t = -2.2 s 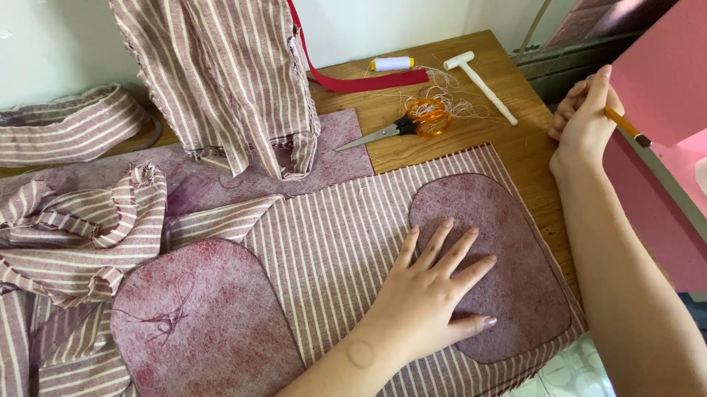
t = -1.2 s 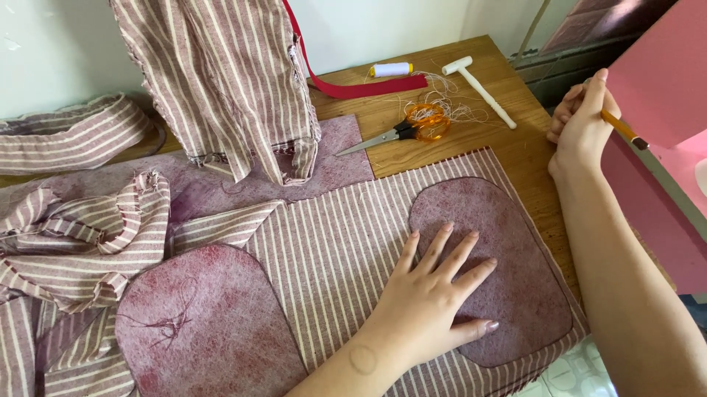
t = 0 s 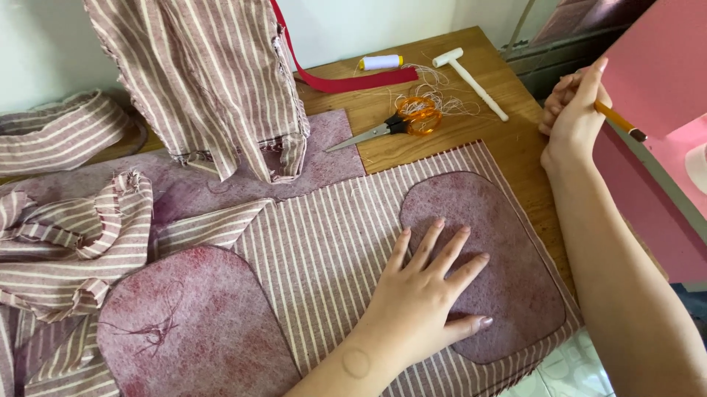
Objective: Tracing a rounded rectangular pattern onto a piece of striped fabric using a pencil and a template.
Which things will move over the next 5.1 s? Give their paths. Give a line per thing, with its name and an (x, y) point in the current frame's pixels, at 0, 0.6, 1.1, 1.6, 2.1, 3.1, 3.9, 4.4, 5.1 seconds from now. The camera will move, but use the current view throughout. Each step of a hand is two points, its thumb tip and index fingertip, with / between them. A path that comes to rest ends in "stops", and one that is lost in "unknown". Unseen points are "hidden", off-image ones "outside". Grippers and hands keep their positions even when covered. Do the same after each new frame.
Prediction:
orange pencil: (594, 104) (606, 107) (616, 109) (627, 109) (621, 107) (586, 100) (546, 109) (523, 129) (513, 132)
purple rounded rectangular template: (483, 265) (484, 264) (483, 263) (499, 261) (499, 261) (470, 256) stops
left hand: (491, 326)/(488, 253) (491, 327)/(489, 254) (494, 322)/(489, 252) (508, 312)/(500, 242) (525, 266)/(518, 218) (517, 260)/(502, 204) (513, 267)/(496, 209) stops
right hand: (604, 60)/(567, 91) (620, 60)/(563, 81) (652, 71)/(587, 61) (666, 65)/(604, 57) (609, 61)/(588, 78) (547, 82)/(543, 95) (488, 124)/(484, 126) (455, 155)/(463, 155) (450, 158)/(457, 156)

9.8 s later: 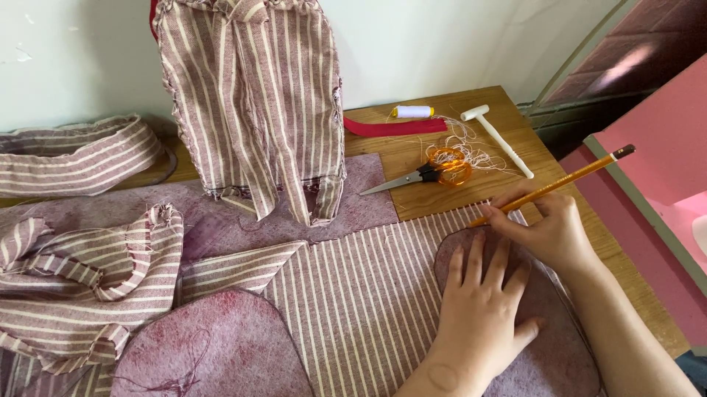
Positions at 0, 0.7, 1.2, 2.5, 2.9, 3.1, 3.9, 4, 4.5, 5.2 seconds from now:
orange pencil: (550, 187) (556, 186) (562, 186) (575, 185) (577, 186) (580, 185) (584, 184) (585, 185) (584, 186) (598, 197)
right hand: (487, 210)/(492, 209) (494, 209)/(499, 209) (496, 210)/(502, 208) (509, 211)/(513, 214) (515, 212)/(518, 212) (515, 210)/(518, 214) (520, 212)/(525, 218) (521, 214)/(525, 217) (522, 216)/(527, 221) (527, 221)/(528, 222)

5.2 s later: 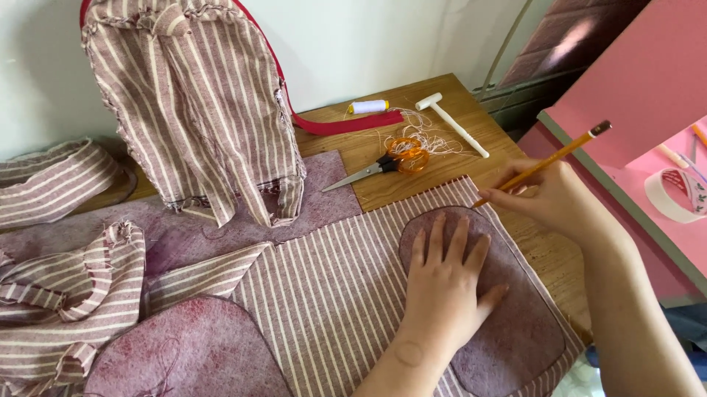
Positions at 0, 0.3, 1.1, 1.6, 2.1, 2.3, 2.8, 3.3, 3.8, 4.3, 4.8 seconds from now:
orange pencil: (541, 165) (545, 173) (619, 162) (618, 162) (617, 161) (619, 161) (618, 161) (615, 161) stops
left hand: (508, 293)/(486, 236) (508, 292)/(486, 237) (519, 302)/(495, 250) (515, 293)/(492, 243) (505, 283)/(493, 240) (507, 284)/(494, 239) (511, 291)/(494, 241) (517, 297)/(494, 244) (520, 293)/(494, 250) (516, 296)/(494, 253) (516, 291)/(493, 245)
right hand: (482, 196)/(484, 197) (484, 198)/(488, 201) (566, 141)/(568, 154) (561, 143)/(564, 155) (560, 143)/(564, 154) (561, 142)/(564, 154) (561, 143)/(565, 155) (558, 143)/(562, 155) (556, 143)/(559, 155) stops

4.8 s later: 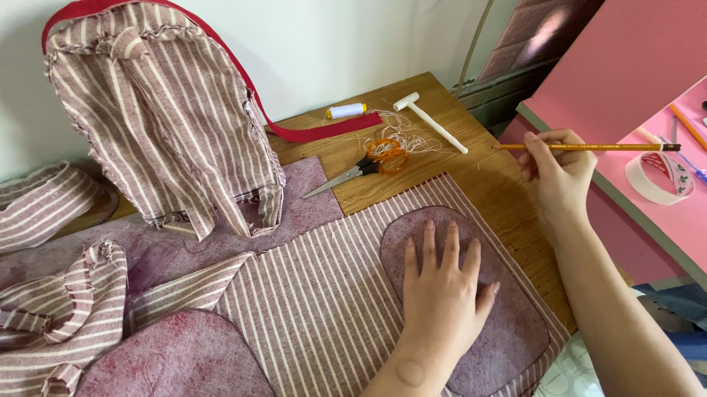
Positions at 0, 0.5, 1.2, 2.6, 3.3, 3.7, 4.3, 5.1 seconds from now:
orange pencil: (585, 147) (585, 147) (571, 147) (577, 148) stops
left hand: (500, 284)/(476, 239) (495, 281)/(472, 238) (495, 282)/(472, 240) (484, 282)/(468, 244) (510, 301)/(469, 243) (513, 310)/(472, 241) (513, 310)/(474, 241) (512, 296)/(467, 242)

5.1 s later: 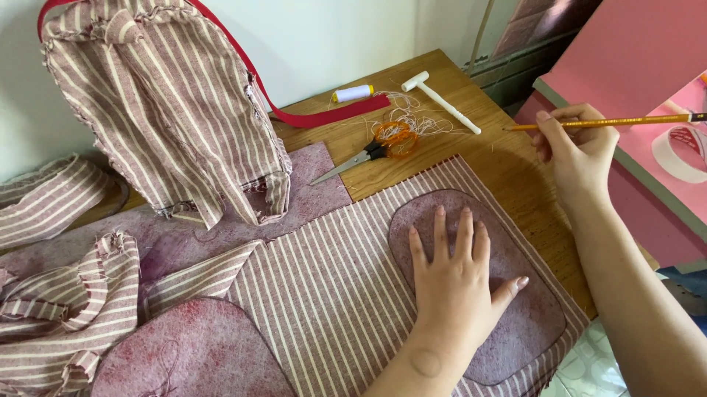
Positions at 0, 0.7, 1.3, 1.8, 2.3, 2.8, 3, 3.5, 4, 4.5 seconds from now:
left hand: (529, 280)/(481, 226) (514, 272)/(478, 226) (520, 278)/(482, 219) (520, 278)/(481, 222) (518, 274)/(483, 223) stops

